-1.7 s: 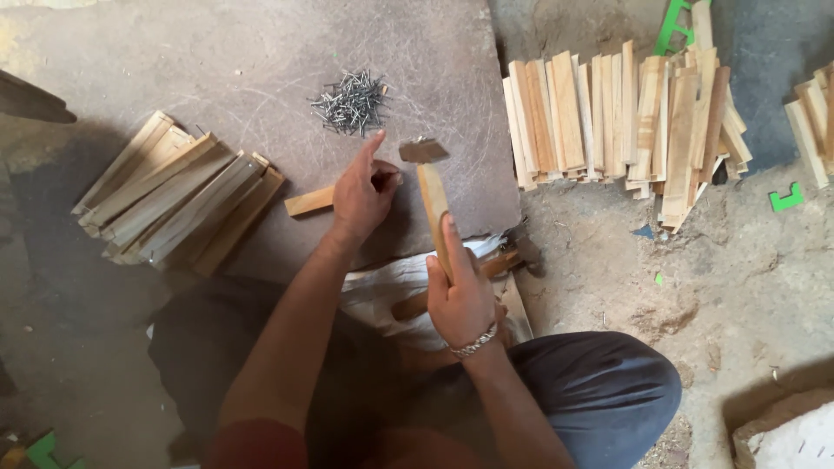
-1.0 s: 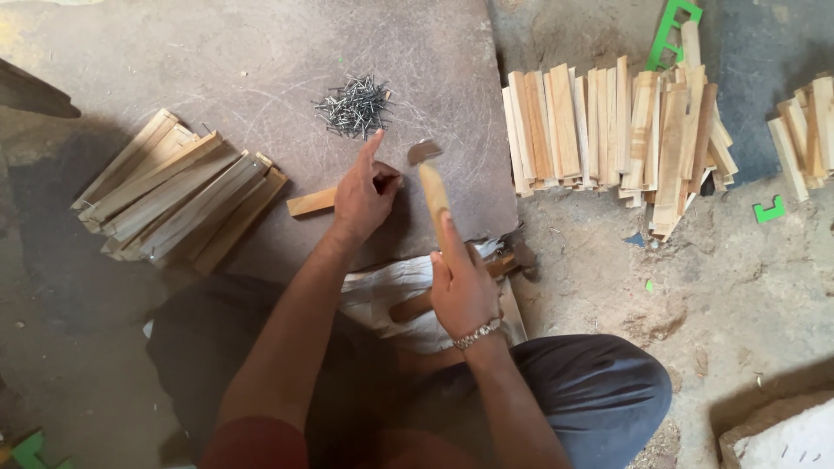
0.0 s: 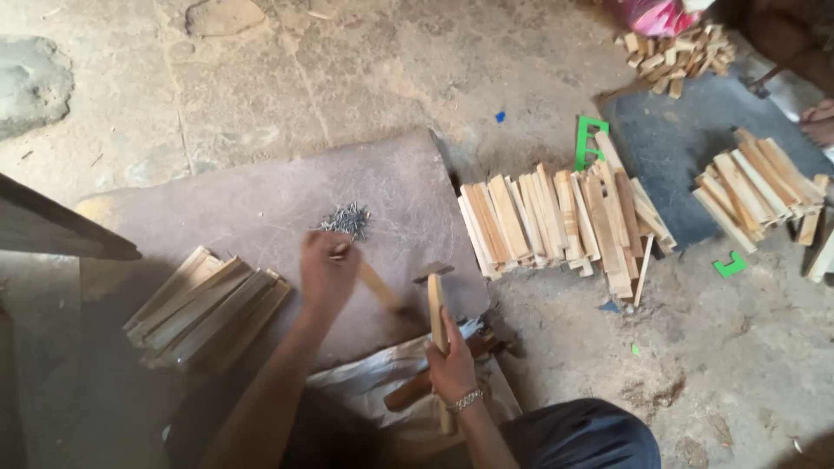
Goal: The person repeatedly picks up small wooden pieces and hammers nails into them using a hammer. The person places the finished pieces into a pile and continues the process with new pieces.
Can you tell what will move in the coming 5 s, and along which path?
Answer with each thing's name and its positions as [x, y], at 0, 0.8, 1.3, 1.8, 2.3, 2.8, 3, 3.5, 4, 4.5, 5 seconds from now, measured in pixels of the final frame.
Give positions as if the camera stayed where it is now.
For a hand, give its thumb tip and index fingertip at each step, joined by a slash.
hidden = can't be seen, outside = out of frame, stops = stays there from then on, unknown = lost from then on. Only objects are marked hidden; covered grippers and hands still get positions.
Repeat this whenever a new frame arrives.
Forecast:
wooden-handled hammer: [438, 328] [432, 313] [418, 302] [421, 308] [428, 318] [429, 319] [428, 316] [411, 295] [409, 290] [413, 297] [440, 318]
small wooden slat: [371, 280] [356, 278] [349, 276] [349, 276] [338, 280] [336, 281] [337, 281] [332, 280] [331, 282] [330, 283] [335, 274]
left hand: [354, 250]/[347, 243] [352, 265]/[342, 261] [347, 235]/[340, 236] [358, 254]/[355, 247] [381, 260]/[381, 255] [382, 262]/[382, 257] [381, 263]/[383, 259] [383, 268]/[368, 233] [384, 268]/[361, 231] [370, 270]/[355, 237] [321, 289]/[328, 268]
right hand: [428, 339]/[446, 305] [421, 326]/[440, 290] [412, 335]/[425, 295] [412, 331]/[430, 292] [416, 334]/[435, 301] [417, 333]/[435, 301] [416, 331]/[435, 296] [409, 324]/[416, 284] [412, 321]/[417, 280] [411, 328]/[420, 288] [427, 331]/[447, 298]

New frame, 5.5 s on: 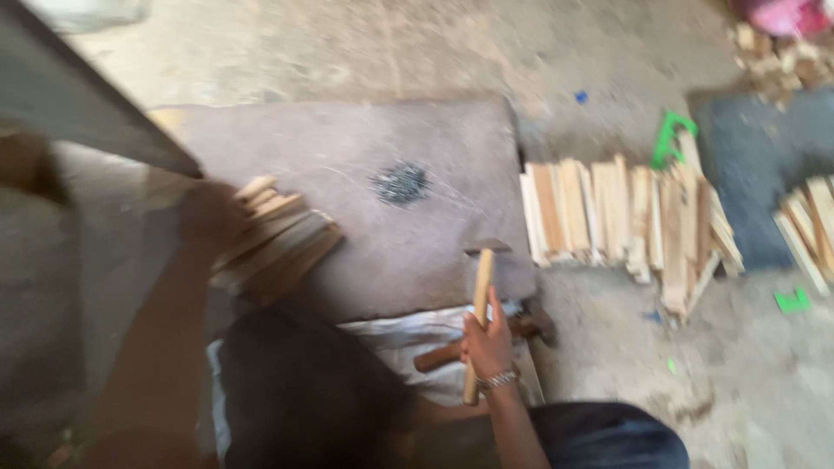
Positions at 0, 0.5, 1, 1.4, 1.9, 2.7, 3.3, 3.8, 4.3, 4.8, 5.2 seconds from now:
wooden-handled hammer: [480, 305] [480, 306] [479, 308] [478, 309] [491, 314] [494, 301] [469, 293] [483, 309] [483, 306] [480, 301] [466, 279]
small wooden slat: [248, 193] [218, 217] stops
small wooden slat: [534, 216] [534, 216] [525, 228] [539, 237] [395, 253] [396, 252] [396, 252] [384, 254] stops
left hand: [244, 201]/[232, 200] [516, 218]/[505, 199] [538, 181]/[525, 174] [520, 276]/[525, 271] [370, 264]/[349, 263] [419, 197]/[424, 196] [413, 204]/[413, 201] [424, 244]/[427, 239] [430, 239]/[437, 232] [437, 240]/[440, 230] [438, 247]/[426, 204]
right hand: [465, 315]/[489, 287] [466, 309]/[494, 289] [499, 282]/[515, 264] [469, 311]/[486, 289] [476, 317]/[500, 296] [479, 307]/[501, 289] [454, 325]/[477, 288] [468, 318]/[486, 292] [479, 310]/[487, 289] [469, 314]/[490, 283] [461, 309]/[474, 269]

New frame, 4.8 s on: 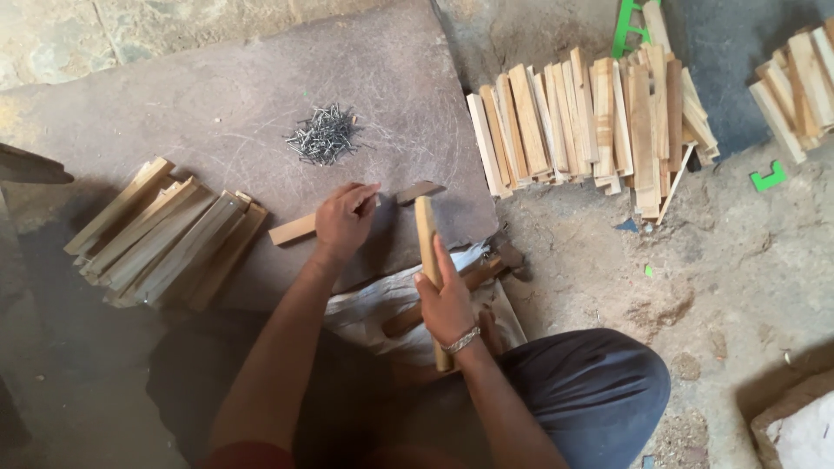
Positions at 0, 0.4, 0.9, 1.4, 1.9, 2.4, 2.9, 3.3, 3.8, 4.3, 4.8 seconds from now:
wooden-handled hammer: [429, 258] [407, 240] [408, 232] [415, 241] [438, 261] [443, 258] [447, 255] [425, 252] [433, 262] stops
small wooden slat: [322, 221] [320, 225] [318, 226] [320, 227] [325, 224] [331, 221] [349, 215] [349, 215] [329, 222] stops
left hand: [375, 197]/[376, 185] [378, 204]/[353, 158] [375, 205]/[345, 156] [366, 202]/[348, 166] [350, 191]/[349, 173] [303, 224]/[274, 226] [356, 159]/[361, 155] [361, 148]/[369, 140] [372, 202]/[379, 196] [372, 196]/[380, 191] [377, 200]/[383, 189]
right hand: [418, 275]/[438, 236] [406, 274]/[414, 227] [411, 274]/[418, 230] [411, 280]/[423, 239] [425, 274]/[446, 237] [428, 273]/[450, 234] [432, 281]/[454, 238] [419, 289]/[431, 241] [419, 279]/[440, 235] stops

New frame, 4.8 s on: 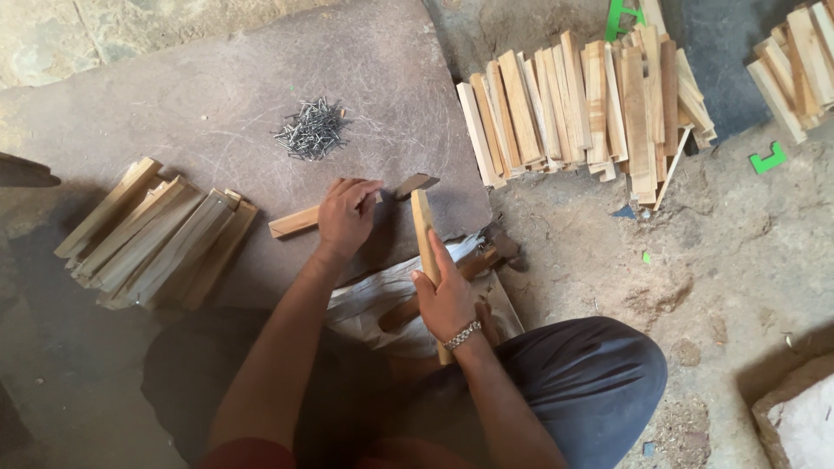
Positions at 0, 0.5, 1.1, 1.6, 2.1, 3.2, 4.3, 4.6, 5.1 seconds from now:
wooden-handled hammer: [426, 251] [411, 226] [431, 216] [411, 246] [433, 262] [405, 227] [406, 241] [406, 242] [416, 275]
small wooden slat: [322, 215] [317, 216] [319, 216] [313, 225] [222, 198] [107, 211] stops
left hand: [373, 194]/[378, 182] [374, 198]/[352, 152] [369, 202]/[344, 153] [354, 204]/[346, 174] [214, 225]/[218, 216] [477, 153]/[462, 151] [492, 157]/[484, 166] [489, 157]/[483, 170] [455, 153]/[448, 153]
right hand: [413, 271]/[433, 226] [409, 269]/[418, 223] [416, 271]/[440, 234] [402, 274]/[417, 234] [419, 272]/[442, 235] [404, 280]/[422, 253] [401, 281]/[416, 256] [403, 280]/[418, 256] [411, 267]/[425, 245]

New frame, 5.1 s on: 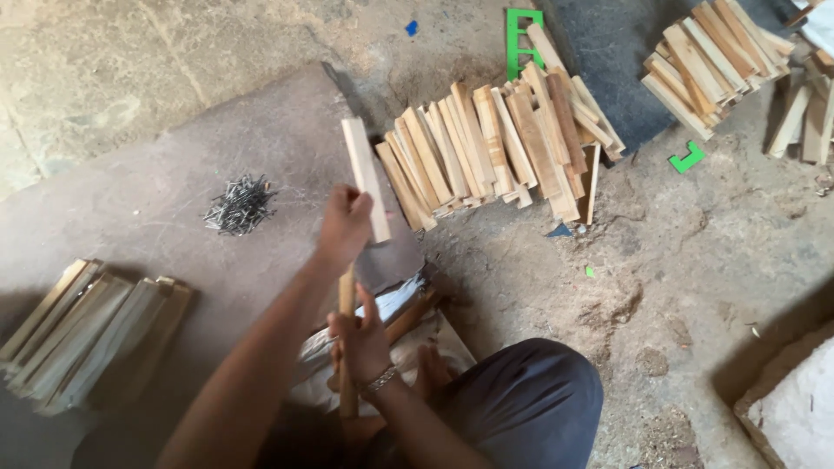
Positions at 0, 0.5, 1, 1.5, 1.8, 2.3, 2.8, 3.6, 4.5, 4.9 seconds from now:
wooden-handled hammer: [347, 319] [371, 302] [372, 302] [363, 297] [351, 297] [341, 298] [355, 309] [355, 305] [319, 266] [326, 273]
pale wooden slat: [366, 180] [240, 288] [240, 281] [239, 274] [239, 274] [239, 274] [242, 284] [246, 277] stops
left hand: [369, 198]/[365, 199] [261, 295]/[247, 273] [249, 276]/[247, 272] [233, 221]/[223, 220] [238, 206]/[231, 197] [224, 202]/[228, 194] [297, 241]/[298, 234] [297, 243]/[302, 233] [306, 249]/[279, 207] [299, 249]/[265, 207]
right hand: [337, 312]/[356, 288] [355, 308]/[385, 281] [353, 308]/[385, 280] [343, 312]/[374, 277] [335, 314]/[358, 272] [326, 321]/[347, 276] [336, 320]/[359, 284] [345, 312]/[363, 282] [319, 310]/[320, 267] [325, 311]/[327, 272]

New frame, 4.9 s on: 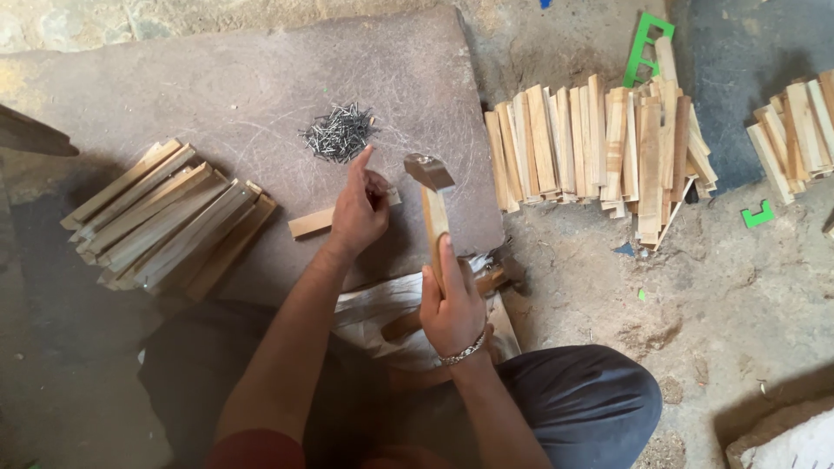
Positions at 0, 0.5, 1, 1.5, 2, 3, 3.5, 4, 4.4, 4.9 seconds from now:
wooden-handled hammer: [438, 232] [450, 255] [449, 264] [450, 260] [450, 256] [435, 264] [435, 262] [436, 262] [432, 236] [427, 229]
pale wooden slat: [338, 215] [338, 210] [352, 213] [344, 210] [347, 211] [327, 216] stops
left hand: [383, 198]/[367, 146] [380, 204]/[384, 178] [326, 198]/[302, 190] [356, 222]/[343, 203] [354, 149]/[360, 150] [371, 199]/[377, 193] [374, 192]/[379, 189] [375, 194]/[381, 191] [378, 200]/[374, 169] [374, 202]/[362, 157]
right hand: [425, 269]/[443, 231] [435, 275]/[460, 237] [435, 276]/[460, 238] [435, 275]/[461, 236] [436, 272]/[462, 234] [420, 275]/[447, 234] [420, 276]/[443, 236] [419, 279]/[445, 238] [422, 277]/[443, 233] [417, 275]/[433, 233]

